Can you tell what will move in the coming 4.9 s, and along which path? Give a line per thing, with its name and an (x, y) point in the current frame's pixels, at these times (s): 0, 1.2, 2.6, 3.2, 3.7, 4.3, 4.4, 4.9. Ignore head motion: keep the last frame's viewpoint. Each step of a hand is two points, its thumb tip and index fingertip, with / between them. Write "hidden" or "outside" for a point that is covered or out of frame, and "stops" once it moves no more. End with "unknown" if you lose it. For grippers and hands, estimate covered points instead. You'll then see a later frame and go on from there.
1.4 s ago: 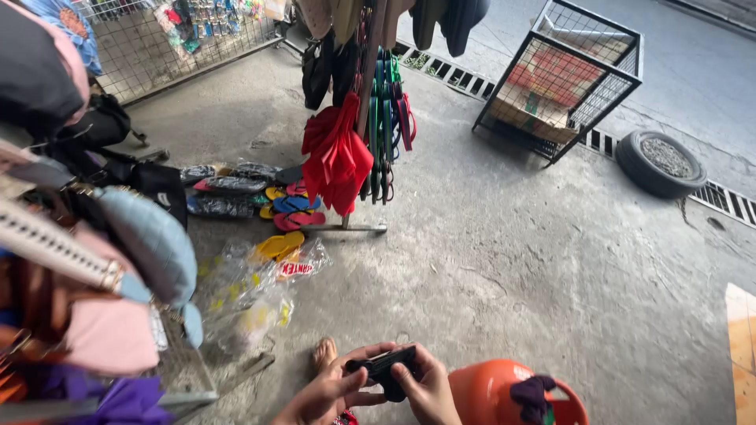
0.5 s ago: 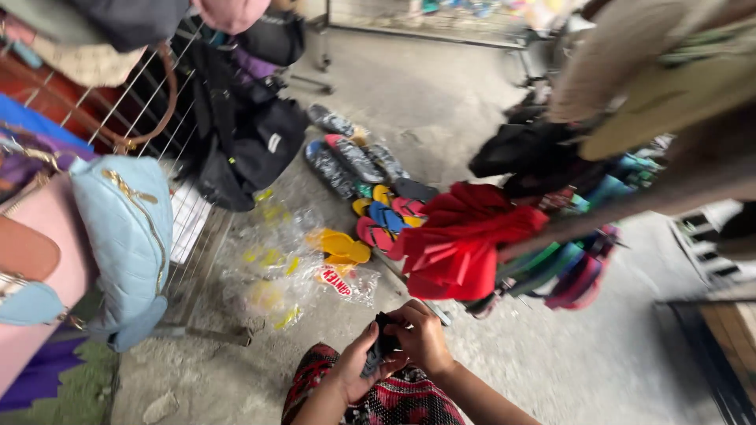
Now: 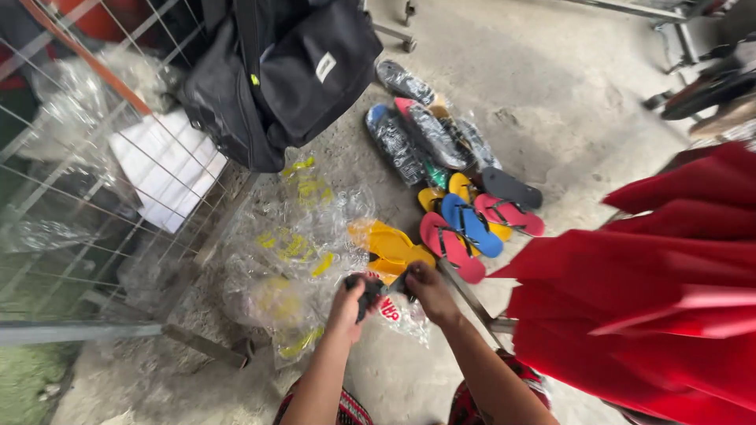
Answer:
bunch of black plastic hangers: (365, 292) (403, 315) (390, 324) stops
black plastic hanger: (399, 284) (450, 281) (374, 258) (362, 264) (362, 267) (373, 263) (374, 267) (339, 281)
yellow flip-flop with yellow strap: (393, 269) (449, 290) (373, 321) (371, 325) (398, 285) (382, 278) (389, 271) (396, 301)
clear plastic bag with red Bantex logo: (389, 309) (383, 287) (367, 356) stops
left hand: (360, 278)/(360, 278) (404, 317)/(401, 309) (348, 273)/(361, 269) (360, 270)/(355, 264) (353, 273)/(355, 271) (369, 288)/(357, 258) (357, 287)/(326, 243) (348, 282)/(341, 277)
right hand: (406, 278)/(403, 272) (454, 267)/(447, 273) (377, 250)/(381, 243) (370, 296)/(373, 279) (394, 270)/(399, 253) (374, 274)/(375, 291) (375, 280)/(384, 291) (387, 290)/(388, 283)

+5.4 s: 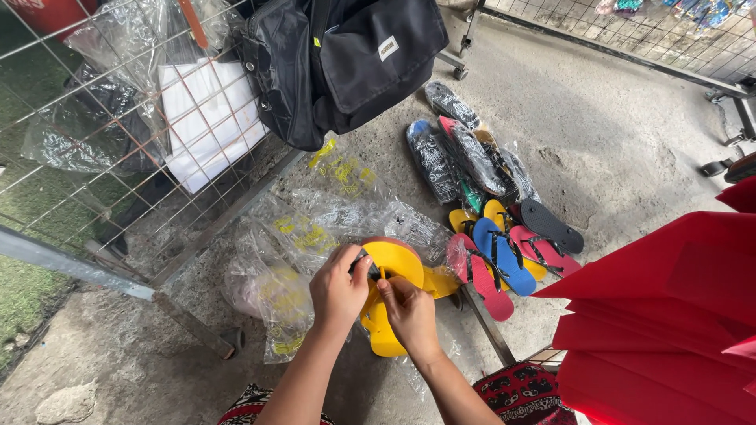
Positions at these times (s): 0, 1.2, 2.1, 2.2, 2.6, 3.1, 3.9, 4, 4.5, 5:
black plastic hanger: (366, 267) (311, 252) (324, 253) (324, 254) (355, 262) (384, 273) (399, 302) (400, 304) (438, 287) (438, 291)
yellow flip-flop with yellow strap: (389, 295) (344, 252) (337, 266) (337, 266) (363, 282) (391, 303) (385, 323) (387, 323) (441, 317) (442, 328)
yellow flip-flop with yellow strap: (438, 282) (418, 278) (397, 257) (398, 241) (403, 189) (415, 240) (422, 255) (403, 245) (389, 283) (418, 304)
left hand: (365, 260)/(360, 253) (326, 241)/(321, 243) (334, 254)/(322, 255) (335, 255)/(323, 257) (362, 266)/(357, 266) (397, 277)/(389, 274) (392, 262)/(391, 238) (377, 249)/(379, 223) (377, 254)/(391, 233) (401, 276)/(425, 259)
right hand: (381, 284)/(384, 299) (442, 264)/(438, 264) (398, 245)/(410, 247) (411, 232)/(422, 236) (424, 218)/(409, 206) (392, 284)/(406, 266) (398, 302)/(401, 294) (409, 301)/(409, 300) (445, 283)/(446, 284) (446, 286)/(450, 288)

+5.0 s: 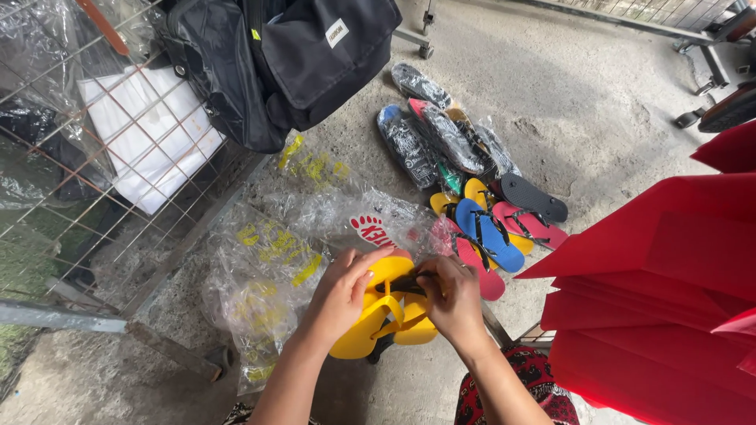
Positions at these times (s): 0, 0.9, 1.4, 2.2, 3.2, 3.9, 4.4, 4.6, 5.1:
black plastic hanger: (410, 282) (416, 287) (418, 296) (423, 300) hidden hidden hidden hidden hidden
yellow flip-flop with yellow strap: (417, 320) (426, 306) (429, 328) (438, 342) outside outside outside outside outside
yellow flip-flop with yellow strap: (370, 307) (387, 303) (384, 326) (380, 354) hidden hidden hidden hidden hidden
left hand: (368, 272)/(391, 251) (377, 288)/(407, 263) (386, 294)/(412, 260) (387, 302)/(409, 272) unknown
right hand: (418, 276)/(421, 277) (437, 283)/(429, 275) (425, 286)/(424, 287) (438, 292)/(426, 283) outside outside outside outside outside

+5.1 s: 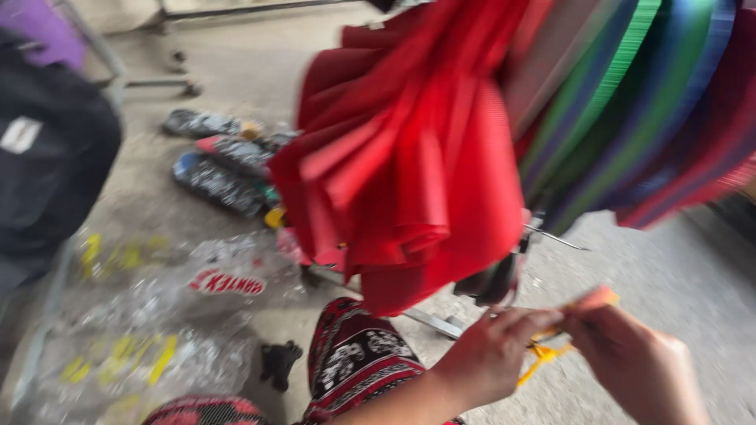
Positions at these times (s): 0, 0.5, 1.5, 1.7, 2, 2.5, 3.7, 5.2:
black plastic hanger: hidden hidden (225, 374) (212, 371) (211, 373) (236, 385) stops
yellow flip-flop with yellow strap: (567, 321) (413, 337) (271, 403) (272, 397) (275, 405) (302, 394) stops
yellow flip-flop with yellow strap: hidden (401, 365) (215, 402) (216, 405) (215, 415) outside stops
clear plastic bag with red Bantex logo: (228, 283) (228, 283) (228, 283) (228, 283) (162, 334) (98, 347) (98, 371) (98, 371)
pink flip-flop with black strap: (296, 260) (296, 260) (296, 260) (296, 260) (296, 260) (296, 260) (305, 269) (153, 350)
blue flip-flop with black strap: (274, 232) (274, 232) (274, 232) (274, 232) (274, 232) (274, 232) (307, 247) (142, 318)
left hand: (524, 351)/(554, 316) (208, 383)/(233, 337) (182, 396)/(170, 369) (187, 397)/(177, 372) (183, 390)/(175, 370) outside outside outside
right hand: (580, 331)/(581, 322) (316, 352)/(318, 344) (320, 256)/(321, 247) (301, 262)/(309, 244) (220, 334)/(218, 317) (149, 351)/(153, 319) (316, 259)/(337, 243) (305, 246)/(311, 225)

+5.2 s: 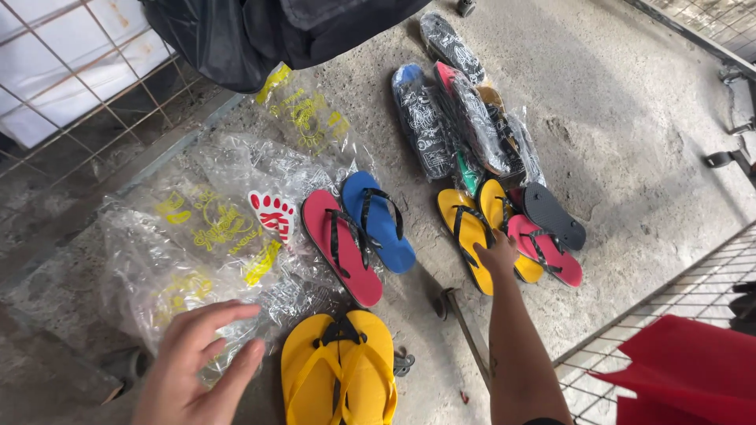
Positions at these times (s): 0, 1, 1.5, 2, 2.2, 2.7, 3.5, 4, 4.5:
black plastic hanger: hidden hidden hidden hidden hidden (403, 368) (368, 245) (350, 252) (340, 278)
yellow flip-flop with black strap: (468, 237) (427, 239) (372, 252) (186, 378) outside hidden hidden hidden hidden
left hand: (262, 357)/(255, 317) (284, 325)/(284, 308) (296, 324)/(260, 276) (221, 277)/(209, 267) (243, 274)/(239, 269) (269, 278)/(257, 267) (281, 273)/(250, 239) (287, 271)/(266, 233) (292, 265)/(275, 236)
right hand: (476, 245)/(495, 230) (437, 244)/(443, 236) (392, 247)/(397, 239) (394, 337)/(396, 322) (395, 370)/(393, 354) (414, 368)/(415, 364) (376, 260)/(396, 246) (364, 251)/(364, 235) (359, 273)/(343, 261)

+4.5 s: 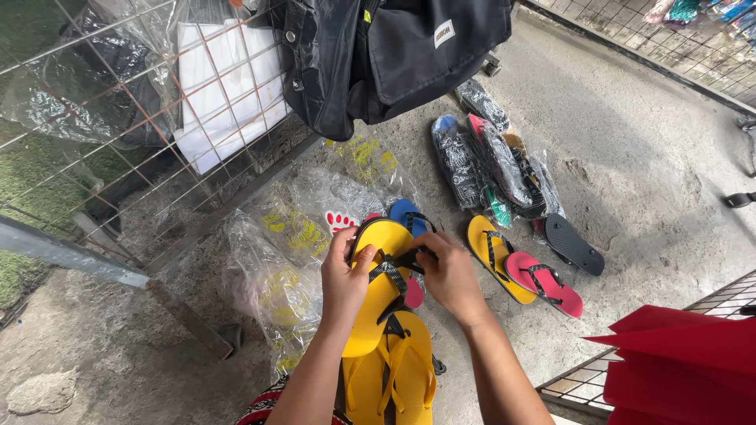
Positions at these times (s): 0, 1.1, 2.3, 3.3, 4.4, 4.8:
black plastic hanger: (405, 259) (389, 265) (374, 265) (366, 271) (381, 287) (383, 271)
yellow flip-flop with black strap: (377, 287) (402, 282) (397, 290) (399, 273) (400, 285) (395, 294)
yellow flip-flop with black strap: (497, 257) (497, 257) (497, 257) (497, 257) (449, 211) (394, 223)
left hand: (373, 248)/(361, 230) (391, 278)/(388, 262) (384, 259)/(372, 259) (382, 258)/(379, 270) (401, 292)/(390, 289) (398, 279)/(394, 273)
right hand: (418, 255)/(408, 246) (402, 255)/(408, 260) (396, 281)/(410, 268) (388, 284)/(400, 286) (454, 237)/(452, 230) (406, 269)/(395, 253)

